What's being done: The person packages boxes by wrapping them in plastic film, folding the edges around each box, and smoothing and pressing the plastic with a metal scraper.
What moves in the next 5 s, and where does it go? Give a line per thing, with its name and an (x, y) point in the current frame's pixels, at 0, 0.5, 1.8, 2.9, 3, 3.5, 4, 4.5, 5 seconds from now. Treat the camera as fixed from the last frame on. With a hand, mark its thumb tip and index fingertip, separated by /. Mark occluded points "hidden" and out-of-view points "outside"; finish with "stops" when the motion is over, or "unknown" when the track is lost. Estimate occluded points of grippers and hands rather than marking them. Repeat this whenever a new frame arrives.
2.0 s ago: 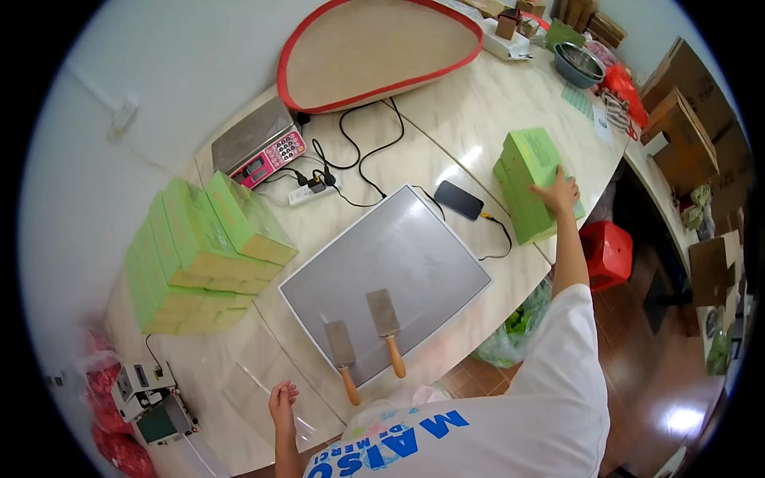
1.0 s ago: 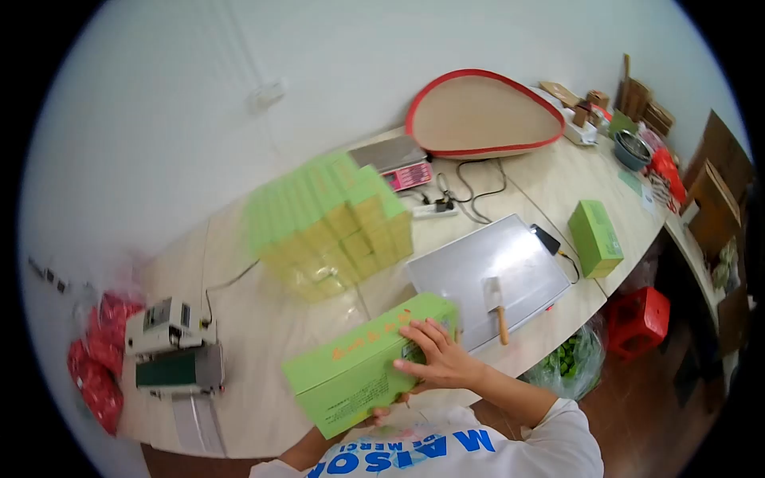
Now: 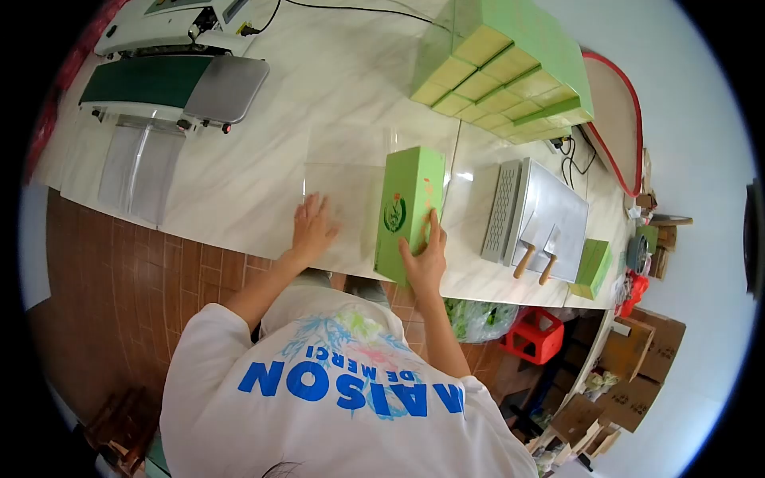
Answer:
green rectangular box: (410, 213) (395, 195) stops
clear plastic film sheet: (365, 197) (358, 207) (366, 202) (363, 204) (364, 202) (374, 192) (387, 205) (381, 205) (380, 205)
left hand: (336, 227)/(324, 197) (325, 223)/(307, 190) (313, 240)/(316, 243) (326, 224)/(323, 239) (318, 224)/(317, 238) (332, 211)/(327, 192) (385, 143)/(383, 130) (388, 173)/(374, 157) (393, 158)/(381, 150)
right hand: (403, 242)/(437, 210) (381, 223)/(409, 190) (383, 219)/(411, 185) (348, 239)/(352, 234) (355, 242)/(360, 244) (398, 259)/(399, 269) stops

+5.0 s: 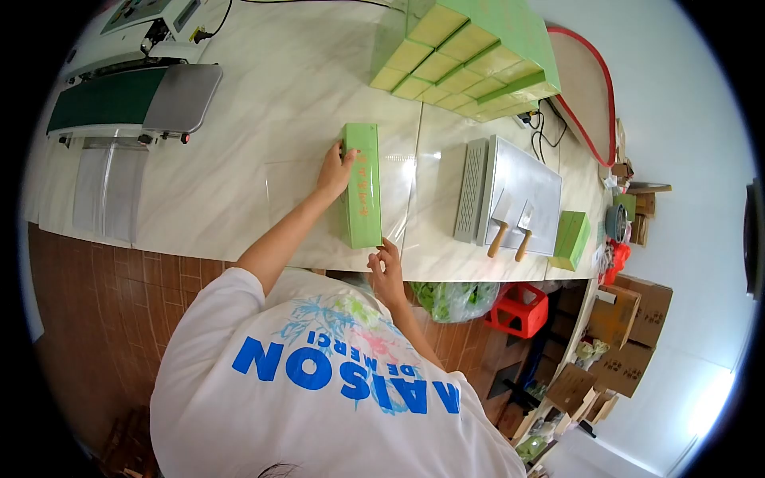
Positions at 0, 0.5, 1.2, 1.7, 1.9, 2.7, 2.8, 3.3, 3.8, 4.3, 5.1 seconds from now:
green rectangular box: (362, 184) (360, 181) (451, 185) (353, 169) (341, 203) (345, 223) (345, 225) (344, 204) stops
clear plastic film sheet: (344, 197) (339, 196) (343, 196) (324, 190) (322, 187) (347, 185) (346, 185) (349, 191) (346, 196) (341, 199) (341, 202)
left hand: (354, 148)/(341, 141) (351, 150)/(346, 154) (316, 169)/(323, 174) (257, 157)/(287, 160) (243, 169)/(274, 174) (330, 166)/(325, 161) (331, 174)/(331, 169) (334, 194)/(347, 181) (330, 211)/(342, 187) (337, 222)/(348, 197) (338, 223)/(349, 198)
right hand: (372, 254)/(371, 264) (345, 201)/(367, 171) (459, 200)/(485, 179) (380, 205)/(354, 169) (364, 222)/(328, 202) (363, 237)/(331, 223) (363, 237)/(332, 223) (358, 222)/(333, 199) (363, 219)/(357, 203) (395, 196)/(401, 197) (404, 195)/(405, 201)

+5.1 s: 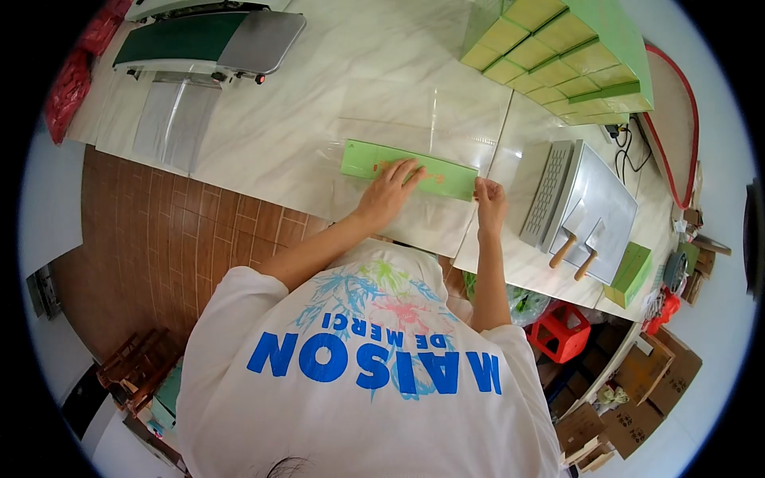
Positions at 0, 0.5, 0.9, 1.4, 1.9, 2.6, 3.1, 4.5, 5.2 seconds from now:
left hand: (404, 191)/(421, 167) (408, 196)/(417, 172) (405, 191)/(410, 174) (404, 190)/(406, 174) (358, 173)/(354, 167) (359, 173)/(359, 160) (356, 172)/(357, 160) (362, 156)/(352, 155) (362, 156)/(353, 154)
right hand: (479, 178)/(478, 185) (487, 209)/(491, 208) (491, 203)/(499, 199) (447, 191)/(449, 189) (452, 196)/(456, 191) (465, 197)/(469, 195) (466, 197)/(470, 194) (468, 188)/(474, 187) (467, 187)/(473, 187)

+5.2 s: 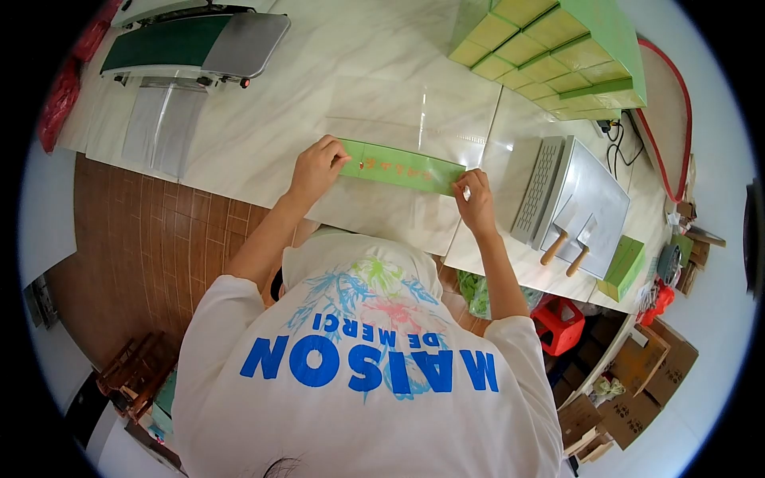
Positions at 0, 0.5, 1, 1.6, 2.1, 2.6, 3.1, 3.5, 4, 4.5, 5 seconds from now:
metal scraper with wooden handle: (562, 231) (562, 231) (562, 231) (562, 231) (563, 226) (551, 205) (414, 182) (433, 156) (406, 192) (450, 198) (463, 203)
left hand: (349, 158)/(339, 157) (347, 157)/(341, 155) (335, 152)/(328, 151) (359, 158)/(361, 141) stops
right hand: (455, 186)/(461, 186) (440, 189)/(442, 169) (380, 184)/(367, 159) (384, 178)/(367, 157) (556, 229)/(567, 229) (545, 216)/(545, 211) (437, 190)/(433, 180) (452, 169)/(453, 159) (409, 214)/(417, 209) (442, 215)/(450, 220) (457, 219)/(463, 224)

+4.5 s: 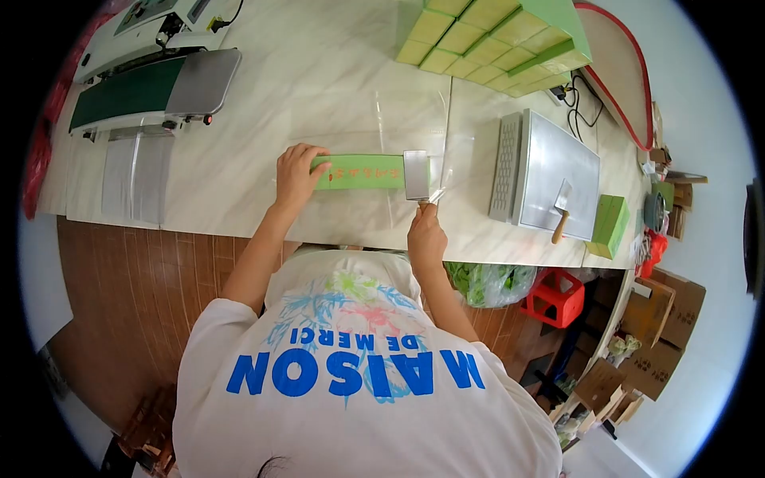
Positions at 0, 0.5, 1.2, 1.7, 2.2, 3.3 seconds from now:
clear plastic film sheet: (368, 172) (366, 173) (353, 171) (354, 173) (355, 170) (364, 169)
metal scraper with wooden handle: (420, 191) (433, 194) (314, 205) (320, 167) (364, 175) (287, 178)
left hand: (326, 165)/(324, 155) (325, 165)/(323, 154) (283, 173)/(289, 175) stops
right hand: (416, 210)/(425, 212) (431, 211)/(439, 214) (349, 202)/(348, 193) (354, 169)/(354, 166) (390, 187)/(392, 181) (305, 195)/(313, 193)

